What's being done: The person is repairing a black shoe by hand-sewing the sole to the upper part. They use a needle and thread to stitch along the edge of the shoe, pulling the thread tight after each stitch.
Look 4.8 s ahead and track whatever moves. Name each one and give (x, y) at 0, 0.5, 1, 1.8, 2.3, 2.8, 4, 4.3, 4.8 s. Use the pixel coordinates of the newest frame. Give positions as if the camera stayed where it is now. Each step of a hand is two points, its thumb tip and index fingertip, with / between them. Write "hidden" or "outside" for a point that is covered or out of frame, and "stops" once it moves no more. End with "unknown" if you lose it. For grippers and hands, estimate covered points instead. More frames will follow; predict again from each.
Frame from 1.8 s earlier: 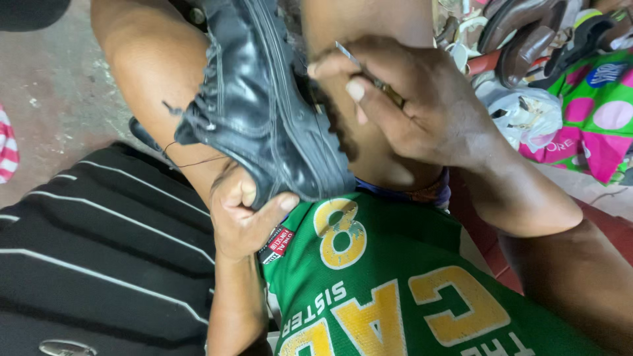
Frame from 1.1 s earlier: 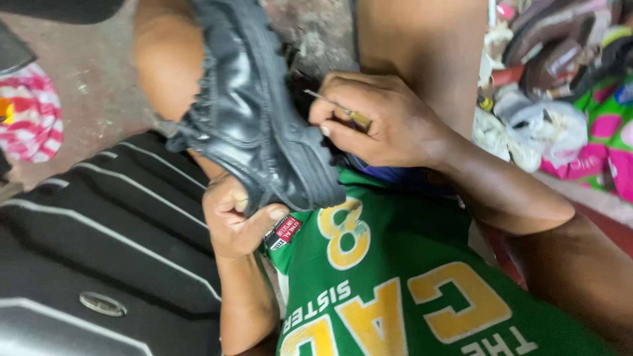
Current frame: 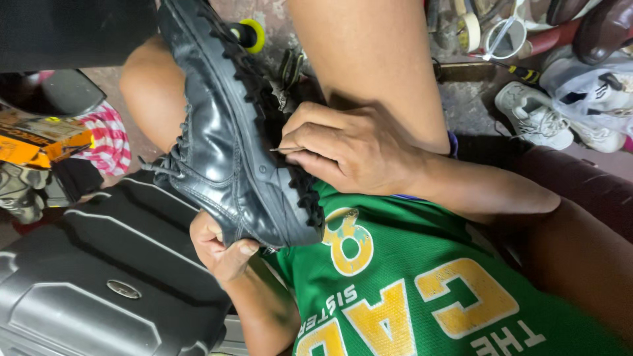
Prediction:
black leather shoe: (232, 136) (250, 117) (234, 83) (248, 85) (244, 86) (243, 83) (236, 94) (236, 94) (232, 89)
sewing awl: (295, 149) (356, 107) (500, 100) hidden hidden hidden hidden hidden (315, 141)
black thread: (277, 149) (337, 152) (366, 124) (356, 141) (401, 88) (378, 70) (367, 120) (361, 104) (365, 93)
left hand: (247, 248)/(238, 239) (263, 217)/(236, 220) (272, 170)/(229, 187) (244, 146)/(228, 171) (247, 158)/(238, 156) (254, 150)/(227, 164) (157, 168)/(155, 174) (134, 170)/(128, 175) (269, 153)/(262, 149)
right hand: (292, 160)/(288, 148) (357, 131)/(360, 139) (453, 107)/(451, 100) (302, 173)/(311, 96) (318, 172)/(325, 104) (309, 139)/(329, 154) (425, 38)/(408, 58) (440, 64)/(425, 59) (349, 145)/(324, 130)

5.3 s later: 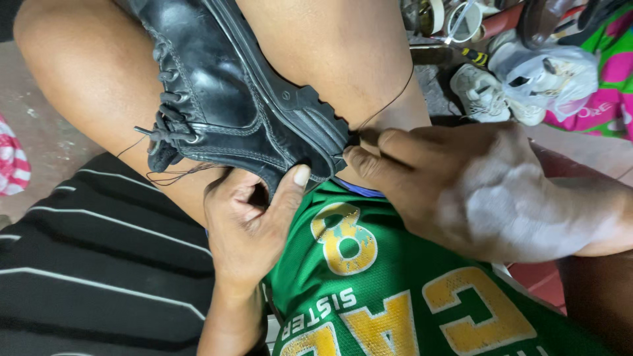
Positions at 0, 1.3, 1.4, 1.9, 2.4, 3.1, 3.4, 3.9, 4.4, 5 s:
black leather shoe: (232, 94) (258, 107) (250, 111) (249, 100) (256, 99) (253, 97) (255, 101) (233, 110) stops
sewing awl: (344, 155) (370, 163) (361, 167) (352, 164) (352, 167) (354, 156) (405, 133) (431, 151) (371, 197) (381, 190)
black thread: (388, 104) (146, 154) (151, 157) (150, 149) (157, 145) (148, 146) (396, 114) (373, 147) (355, 180) (341, 195)
left hand: (301, 168)/(297, 168) (184, 234)/(202, 238) (234, 192)/(253, 197) (293, 175)/(284, 186) (288, 182)/(280, 189) (299, 171)/(295, 174) (294, 180)/(301, 169) (289, 225)/(261, 222) (321, 185)/(321, 183) (371, 212)/(332, 126)
right hand: (406, 193)/(365, 155) (370, 168)/(389, 164) (364, 172)/(383, 166) (367, 166)/(378, 166) (374, 175)/(382, 175) (377, 163)/(380, 148) (398, 154)/(460, 115) (406, 169)/(473, 146) (359, 220)/(367, 163) (358, 203)/(360, 189)

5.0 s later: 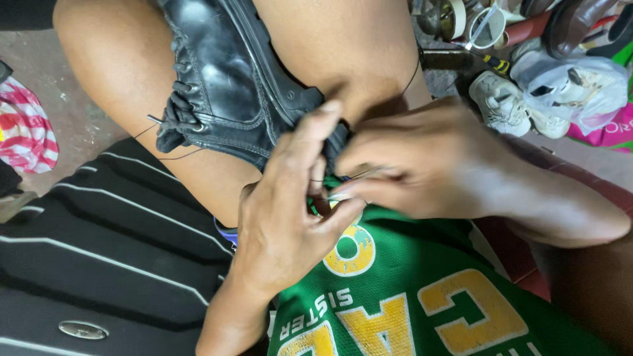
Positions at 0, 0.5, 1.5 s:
sewing awl: (374, 173) (368, 168) (357, 159)
black thread: (336, 183) (353, 188) (374, 85)
left hand: (363, 195)/(323, 102) (368, 196)/(287, 89) (228, 190)/(214, 217)
right hand: (351, 185)/(353, 171) (383, 163)/(352, 136) (314, 184)/(323, 131)

